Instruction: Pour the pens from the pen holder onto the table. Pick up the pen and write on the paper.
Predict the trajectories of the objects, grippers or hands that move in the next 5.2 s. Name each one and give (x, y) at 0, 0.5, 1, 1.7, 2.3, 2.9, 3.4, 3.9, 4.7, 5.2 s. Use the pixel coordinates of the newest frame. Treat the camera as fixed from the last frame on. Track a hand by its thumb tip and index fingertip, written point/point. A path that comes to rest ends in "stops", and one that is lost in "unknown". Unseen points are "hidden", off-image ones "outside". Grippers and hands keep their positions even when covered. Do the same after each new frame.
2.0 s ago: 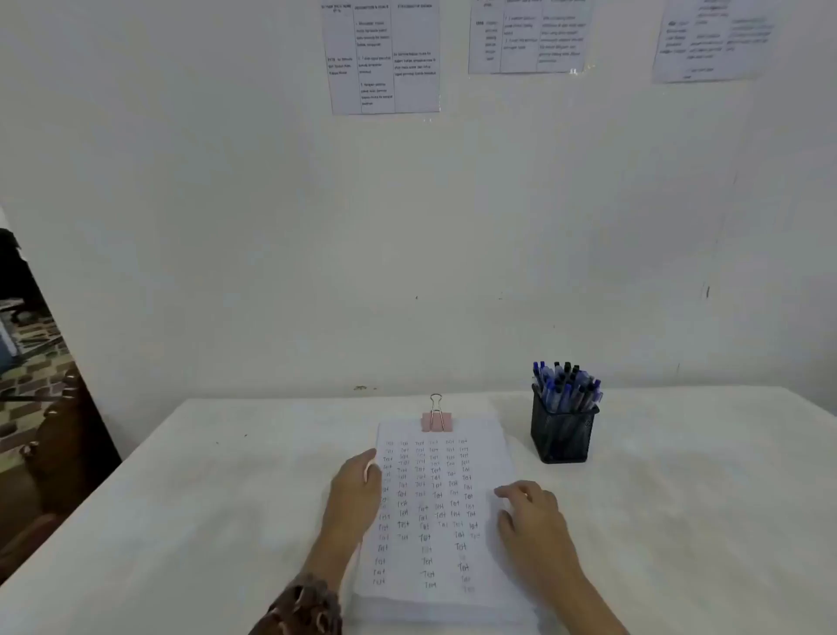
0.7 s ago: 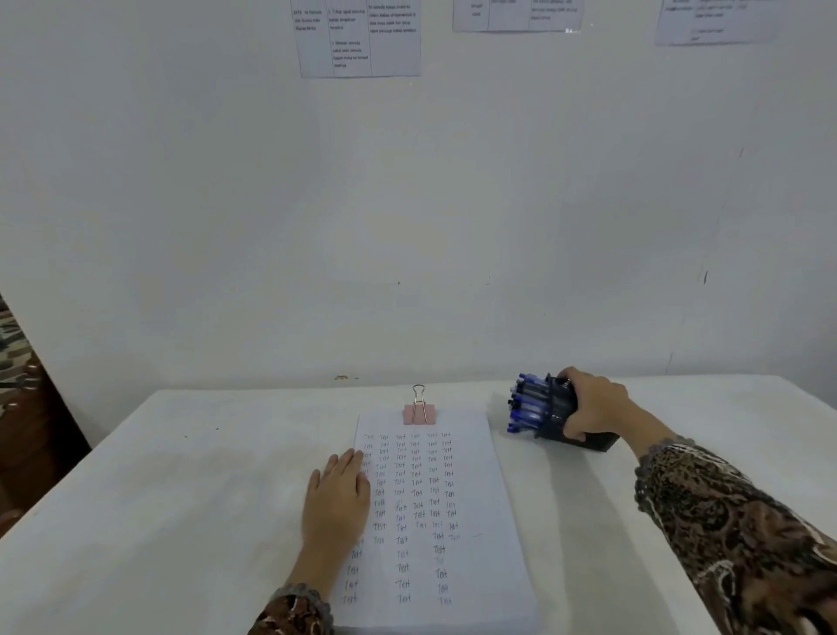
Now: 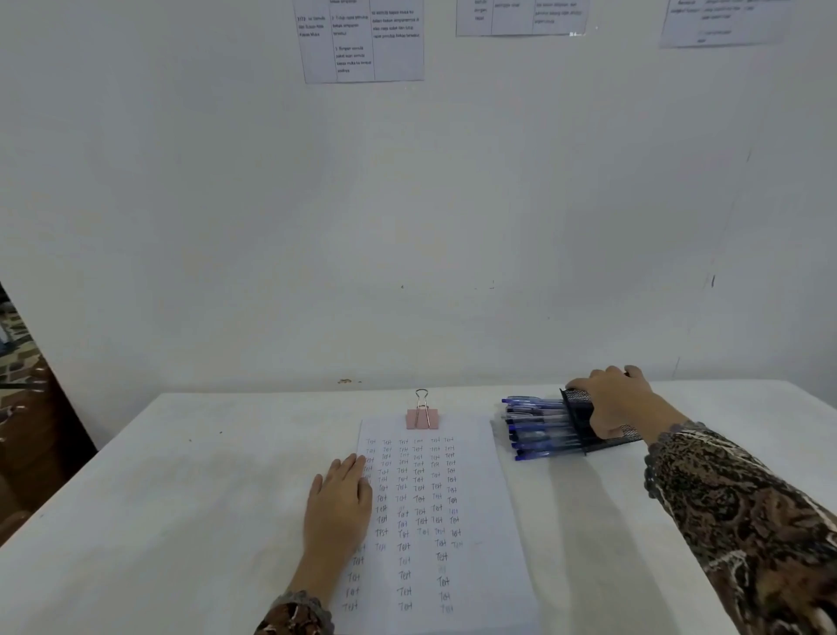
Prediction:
black mesh pen holder: (605, 419) (638, 427) (668, 401) (667, 425) stops
blue ballpoint pen: hidden (570, 466) (579, 495) (579, 495) (585, 428) (533, 454) (494, 423) (498, 413) stops
right hand: (617, 430)/(571, 384) (651, 441)/(617, 397) (644, 403)/(701, 379) (589, 480)/(574, 470) (573, 424)/(573, 427) (575, 418)/(550, 407) (480, 412)/(485, 408) (470, 430)/(488, 419) (468, 430)/(482, 425) (470, 429)/(484, 426)

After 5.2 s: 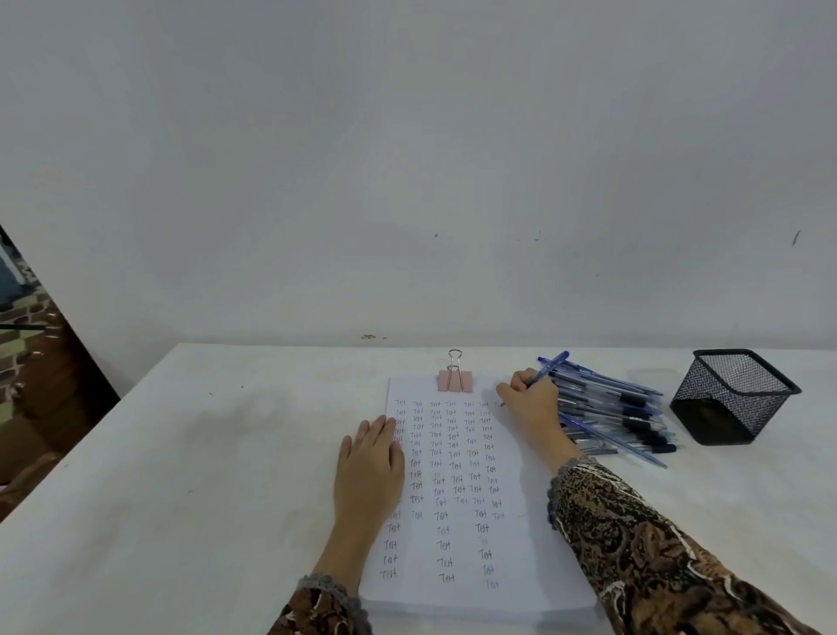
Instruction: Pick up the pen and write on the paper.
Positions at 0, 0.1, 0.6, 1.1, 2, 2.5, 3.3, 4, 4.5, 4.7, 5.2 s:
blue ballpoint pen: (538, 377) (540, 379) (553, 379) (546, 426) (651, 491) (665, 592) stops
blue ballpoint pen: (617, 443) (617, 443) (617, 443) (617, 443) (617, 443) (617, 443) (650, 385) (547, 387) (551, 390) (549, 392) (544, 392)
right hand: (507, 393)/(526, 392) (509, 392)/(528, 389) (512, 377)/(535, 391) (550, 384)/(538, 389) (647, 494)/(640, 493) (630, 457)/(635, 460) (689, 329)/(655, 368) (584, 367)/(545, 368) (517, 397)/(540, 393) (516, 401)/(543, 395) (512, 403)/(539, 397)

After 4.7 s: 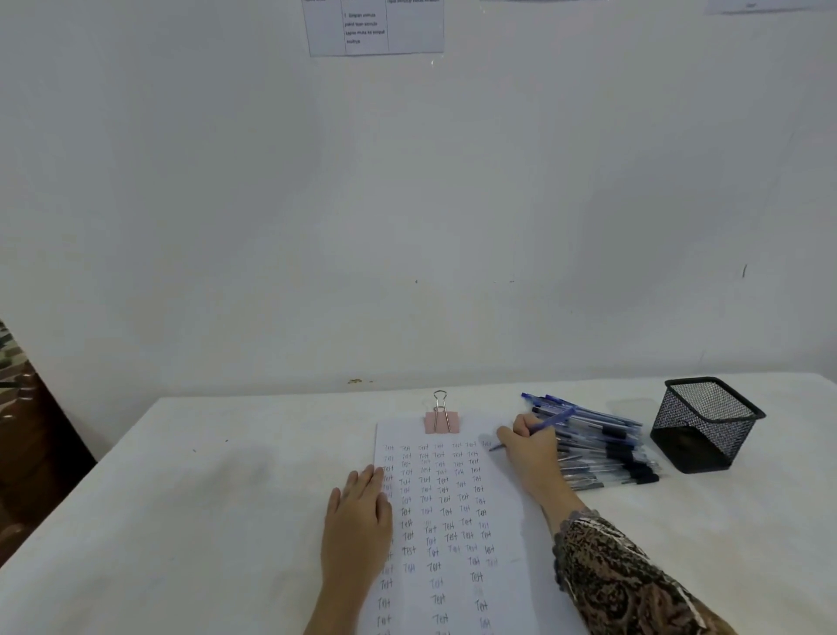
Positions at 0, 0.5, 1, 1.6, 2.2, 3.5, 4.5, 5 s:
blue ballpoint pen: (534, 429) (529, 430) (531, 431) (533, 432) (542, 415) outside stops
clear pen with black grip: hidden hidden hidden hidden hidden (605, 473) (582, 407) (487, 473)
left hand: (375, 487)/(375, 455) (376, 489)/(374, 456) (376, 488)/(375, 455) (375, 488)/(375, 455) (376, 488)/(374, 455) (377, 488)/(375, 457) (379, 484)/(377, 458) (467, 496)/(481, 476)
right hand: (503, 440)/(528, 432) (499, 443)/(524, 436) (501, 442)/(528, 434) (505, 439)/(530, 438) (557, 377)/(534, 391) (622, 510)/(625, 508) (576, 411)/(564, 404) (486, 459)/(480, 458)

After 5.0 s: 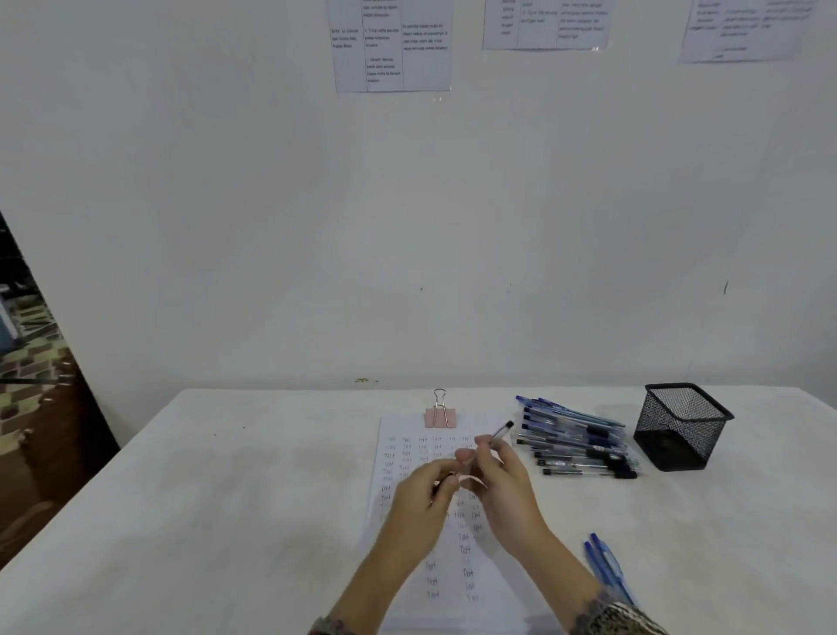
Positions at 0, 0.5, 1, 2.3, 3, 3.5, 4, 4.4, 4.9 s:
clear pen with black grip: (476, 454) (527, 466) (520, 422) (515, 426) (516, 424) (549, 402) (536, 485) (585, 488) (624, 573)
left hand: (458, 474)/(471, 458) (375, 470)/(376, 450) (382, 473)/(376, 445) (375, 472)/(378, 443) stops
right hand: (477, 444)/(472, 443) (572, 448)/(547, 470) (544, 404)/(499, 402) (488, 442)/(505, 434) (491, 439)/(507, 435) (517, 385)/(528, 406) (561, 461)/(542, 453) (581, 471)/(568, 484) (587, 560)/(624, 578)

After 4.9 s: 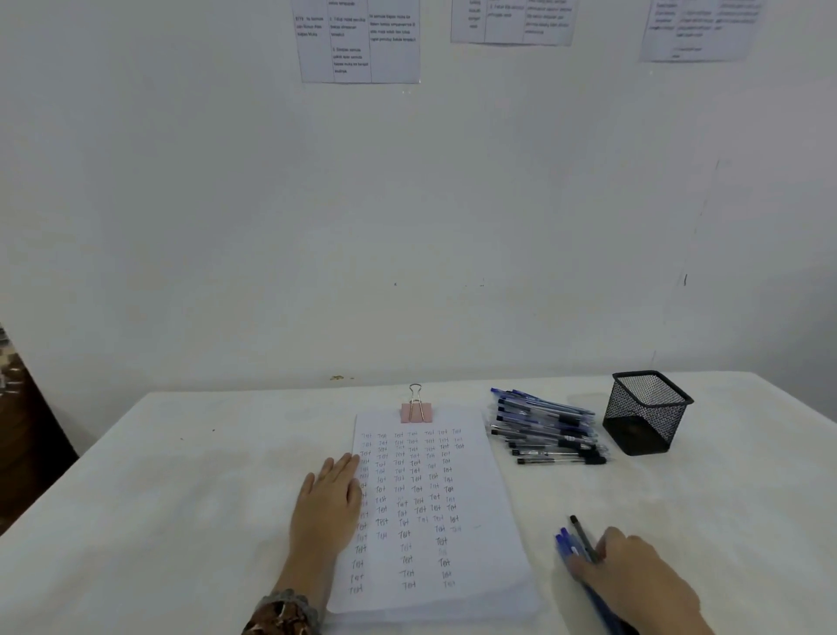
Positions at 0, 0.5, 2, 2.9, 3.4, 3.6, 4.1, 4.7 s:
clear pen with black grip: (595, 555) (596, 574) stops
clear pen with black grip: (560, 460) (553, 463) (493, 415) (489, 423) (493, 423) (494, 423) (494, 423) (479, 456)
right hand: (560, 545)/(594, 560) (540, 456)/(538, 441) (467, 417)/(482, 412) (472, 440)/(492, 426) (473, 440)/(496, 431) (474, 439)/(496, 431) (477, 438)/(496, 431) (500, 434)/(490, 439)

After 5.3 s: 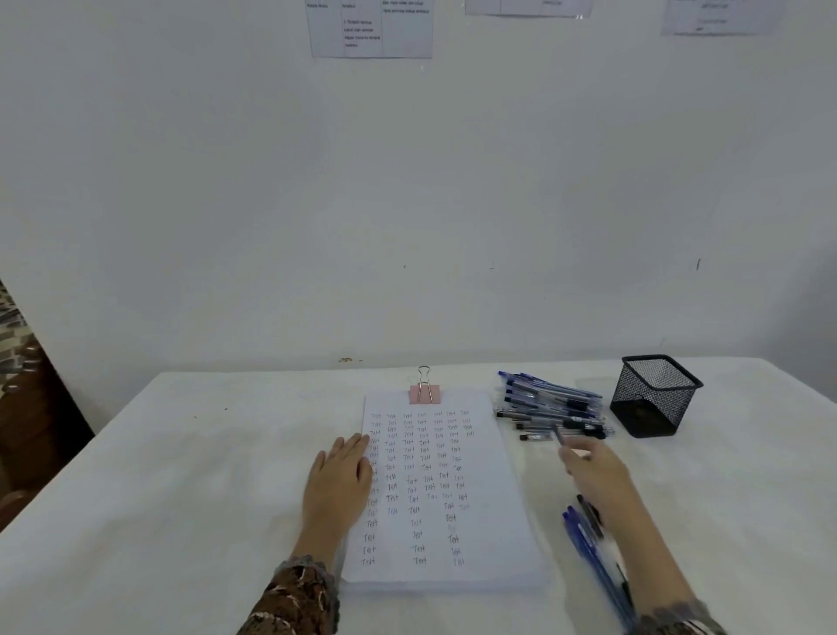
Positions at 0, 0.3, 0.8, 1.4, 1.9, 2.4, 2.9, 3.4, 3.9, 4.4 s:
clear pen with black grip: (574, 471) (625, 551) (612, 546) (612, 546) hidden hidden hidden hidden hidden hidden
clear pen with black grip: (561, 436) (561, 436) (561, 436) (552, 432) (529, 424) (506, 417) stops
right hand: (563, 449)/(563, 450) (603, 520)/(603, 523) (548, 427)/(538, 418) (541, 432)/(538, 425) (576, 402)/(554, 421) (530, 393)/(489, 388) (478, 417)/(488, 413) (477, 430)/(496, 420) stops

